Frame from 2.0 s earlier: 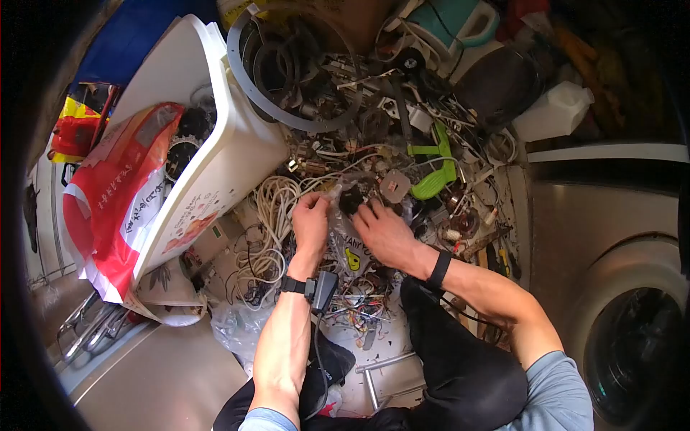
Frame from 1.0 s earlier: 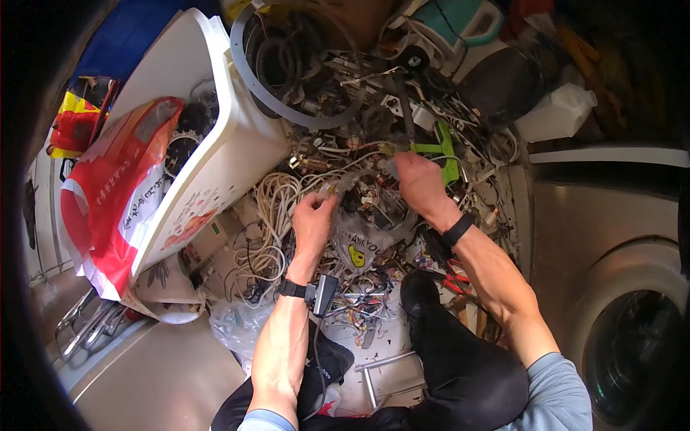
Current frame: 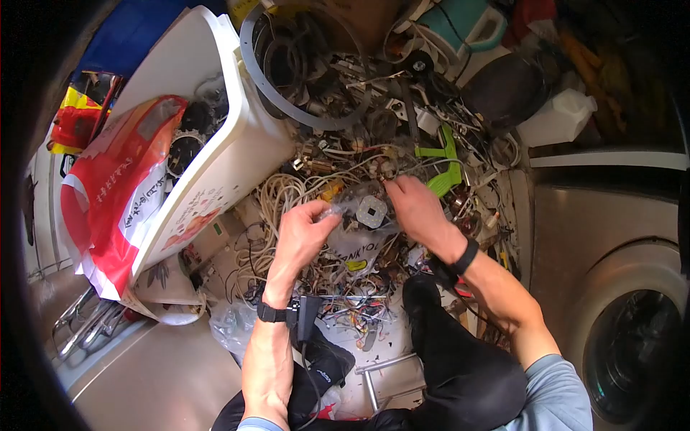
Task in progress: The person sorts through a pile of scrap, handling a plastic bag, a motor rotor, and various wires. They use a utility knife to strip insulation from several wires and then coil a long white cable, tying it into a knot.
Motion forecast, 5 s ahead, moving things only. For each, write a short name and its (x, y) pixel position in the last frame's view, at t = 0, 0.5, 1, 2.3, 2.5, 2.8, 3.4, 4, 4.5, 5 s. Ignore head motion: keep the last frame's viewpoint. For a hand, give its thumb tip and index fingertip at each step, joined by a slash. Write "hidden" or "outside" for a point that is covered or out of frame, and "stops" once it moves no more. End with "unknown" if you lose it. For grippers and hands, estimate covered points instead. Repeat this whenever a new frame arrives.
clear plastic bag with yellow smiley: (359, 239) (358, 242) (357, 242) (351, 271) (348, 310) (351, 324) (510, 289) (347, 326) (194, 308) (209, 292)
left hand: (335, 218)/(332, 217) (331, 236)/(326, 235) (322, 230)/(320, 234) (265, 396)/(262, 383) outside outside outside unknown
right hand: (395, 199)/(394, 193) (380, 158)/(385, 158) (386, 168)/(388, 165) (451, 402)/(439, 382) outside outside outside outside (159, 373)/(158, 363) (181, 341)/(174, 323)

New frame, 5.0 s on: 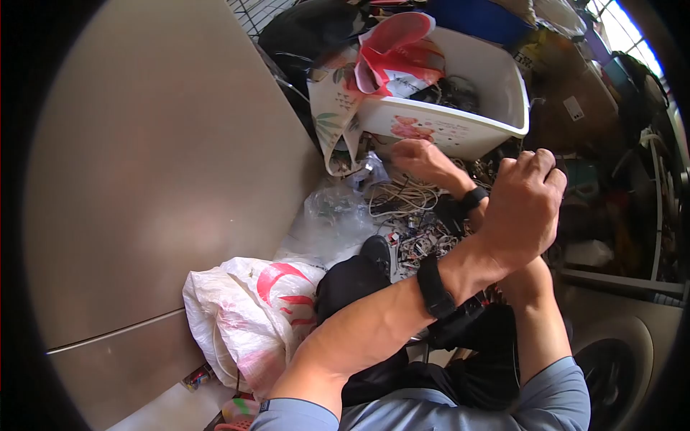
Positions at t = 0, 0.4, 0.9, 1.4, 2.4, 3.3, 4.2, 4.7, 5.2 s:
handful of small white connectors: hidden hidden hidden hidden (493, 223) (486, 223) (477, 239) stops
left hand: (558, 190)/(557, 181) (566, 181)/(564, 172) (515, 206)/(507, 200) (497, 226)/(494, 224) (490, 205)/(496, 215) (488, 214)/(492, 220) (480, 228)/(482, 233) stops
right hand: (397, 163)/(395, 151) (558, 196)/(554, 189) (540, 227)/(537, 226) (510, 220)/(515, 218) (512, 206)/(510, 209) (496, 220)/(497, 220) (491, 244)/(492, 235) (503, 214)/(506, 212) (504, 221)/(505, 219)

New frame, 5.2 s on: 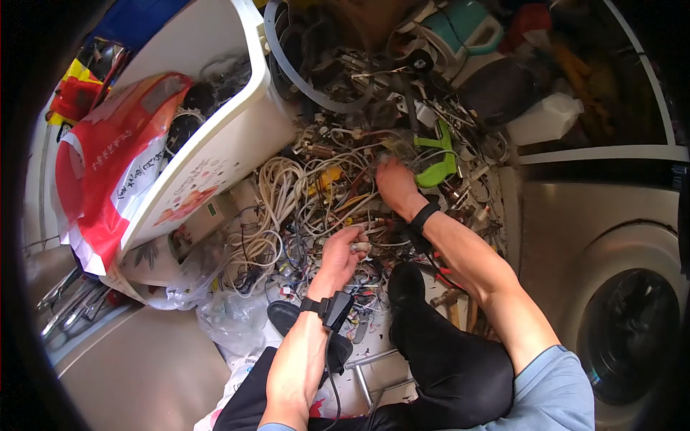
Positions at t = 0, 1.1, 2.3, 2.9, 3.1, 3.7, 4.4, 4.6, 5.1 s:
handful of small white connectors: (361, 246) (366, 241) (365, 231) (370, 231) (370, 224) (365, 229) (270, 292) (196, 343) (196, 322)
left hand: (356, 227)/(363, 228) (357, 224)/(366, 225) (357, 213)/(365, 214) (361, 215)/(369, 216) (355, 210)/(368, 209) (350, 215)/(365, 212) (266, 276)/(277, 269) (195, 329)/(205, 327) (188, 310)/(192, 308)
right hand: (388, 177)/(388, 172) (404, 185)/(402, 177) (408, 188)/(409, 174) (403, 169)/(405, 157) (401, 186)/(399, 170) (381, 215)/(376, 203) (339, 239)/(317, 209) outside/(258, 418) (321, 423)/(321, 427)

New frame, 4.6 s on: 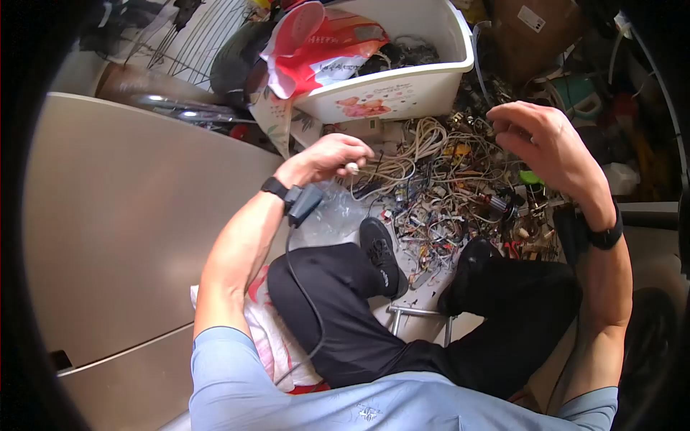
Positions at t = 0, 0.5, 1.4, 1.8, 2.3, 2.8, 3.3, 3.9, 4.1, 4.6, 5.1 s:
clear plastic bag with yellow smiley: (331, 160) (331, 160) (350, 172) (343, 165) (338, 165) (329, 174) (335, 166) (328, 174) stops
handful of small white connectors: (353, 167) (318, 183) (331, 183) (336, 183) (329, 186) (321, 189) hidden hidden hidden hidden hidden
left hand: (366, 154)/(371, 160) (320, 170)/(323, 172) (363, 193)/(364, 194) (333, 168)/(335, 171) (327, 167)/(332, 162) (301, 164)/(308, 171) (349, 168)/(344, 168) (444, 105)/(426, 79) (444, 150)/(434, 130) (434, 189)/(439, 160) (446, 217)/(455, 183)
right hand: (503, 140)/(497, 119) (450, 225)/(455, 221) (441, 227)/(433, 198) (445, 228)/(441, 211) (445, 229)/(451, 221) (450, 233)/(453, 224) (460, 230)/(459, 224) (450, 256)/(454, 255) (479, 236)/(476, 230) (466, 141)/(456, 127) (470, 212)/(460, 191)

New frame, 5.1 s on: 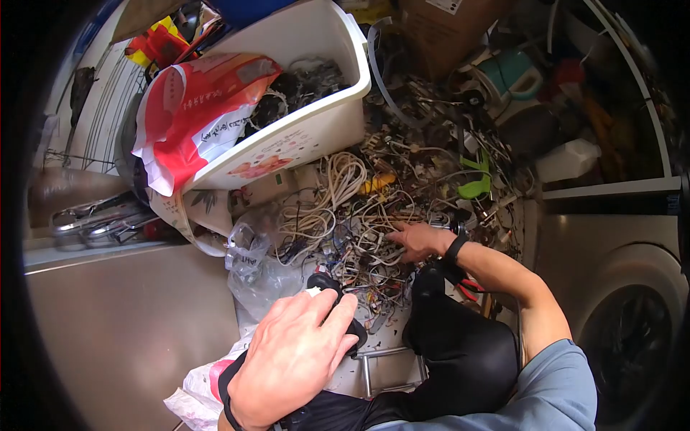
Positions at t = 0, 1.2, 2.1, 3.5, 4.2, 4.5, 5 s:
small motor rotor: (379, 164) (391, 188) (362, 368) (359, 326) (292, 284) (276, 55) hidden
left hand: (349, 344)/(351, 303) (364, 314)/(364, 284) (347, 330)/(368, 271) (343, 266)/(360, 262) (281, 229)/(258, 204) (284, 226)/(266, 203) (280, 243)/(264, 216)
right hand: (407, 252)/(392, 231) (398, 188)/(386, 177) (396, 322)/(401, 308) (384, 345)/(369, 334) (347, 266)/(339, 281) (322, 322)/(324, 296) (413, 251)/(410, 248)

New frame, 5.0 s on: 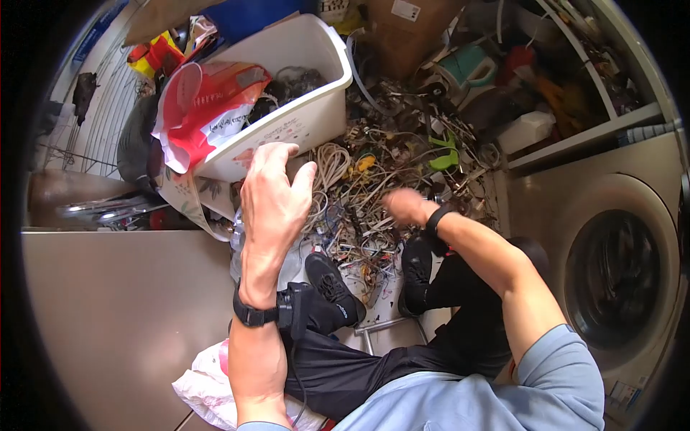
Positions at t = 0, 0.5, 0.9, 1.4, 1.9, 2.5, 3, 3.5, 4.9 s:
loose grey wire bunch: (369, 203) (362, 207) (380, 192) (297, 219) (297, 219) hidden hidden hidden hidden
coiled long white cable: (329, 170) (329, 170) (329, 170) (329, 170) (319, 183) (372, 188) (383, 174) (342, 169) (376, 159)
left hand: (305, 166)/(292, 150) (315, 172)/(304, 156) (315, 175)/(302, 161) (277, 167)/(265, 157) (244, 181)/(234, 176) (249, 182)/(242, 177) (246, 177)/(239, 174) (389, 182)/(378, 155) (388, 196)/(384, 161)
right hand: (398, 212)/(395, 211) (379, 209)/(368, 198) (400, 180)/(395, 171) (426, 231)/(409, 218) (323, 187)/(321, 184) (399, 181)/(396, 175) (436, 187)/(429, 170) (381, 189)/(385, 174) (402, 202)/(399, 195)

